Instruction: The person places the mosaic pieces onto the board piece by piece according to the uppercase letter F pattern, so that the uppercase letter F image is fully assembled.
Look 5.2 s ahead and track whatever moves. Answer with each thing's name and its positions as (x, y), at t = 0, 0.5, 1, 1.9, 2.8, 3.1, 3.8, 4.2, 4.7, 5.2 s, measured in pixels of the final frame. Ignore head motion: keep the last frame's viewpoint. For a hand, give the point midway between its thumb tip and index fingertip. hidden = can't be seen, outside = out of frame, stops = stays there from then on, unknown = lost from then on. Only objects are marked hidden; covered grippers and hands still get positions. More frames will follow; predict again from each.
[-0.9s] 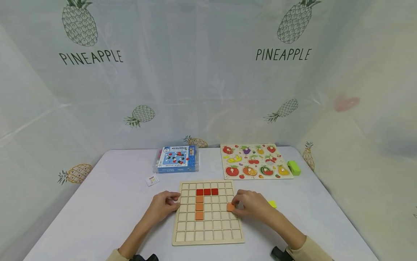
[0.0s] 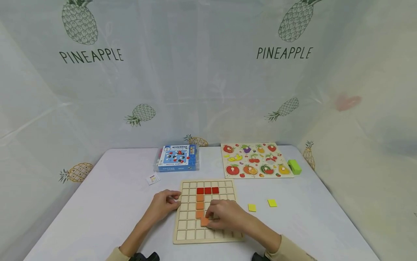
yellow square mosaic tile: (252, 207) (252, 207) (252, 207) (252, 207) (251, 207) (251, 207) (242, 204) (226, 206) (211, 206) (208, 206)
right hand: (207, 226) (202, 227) (207, 225) (249, 209) (252, 212) (252, 212) (243, 208) (226, 210) (210, 211) (206, 210)

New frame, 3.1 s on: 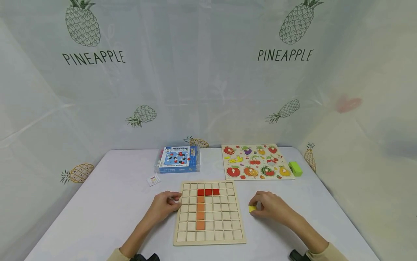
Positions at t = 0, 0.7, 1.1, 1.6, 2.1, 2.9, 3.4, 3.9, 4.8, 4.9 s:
yellow square mosaic tile: (252, 209) (243, 206) (226, 207) (212, 208) stops
right hand: (253, 214) (243, 210) (226, 212) (211, 213) (207, 212) (231, 207) (259, 206) (272, 209) stops

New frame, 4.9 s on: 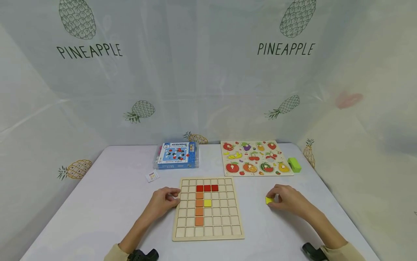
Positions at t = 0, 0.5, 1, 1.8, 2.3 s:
yellow square mosaic tile: (268, 200) (251, 199) (230, 200) (216, 203) (216, 203)
right hand: (271, 205) (253, 203) (230, 205) (216, 207) (213, 207)

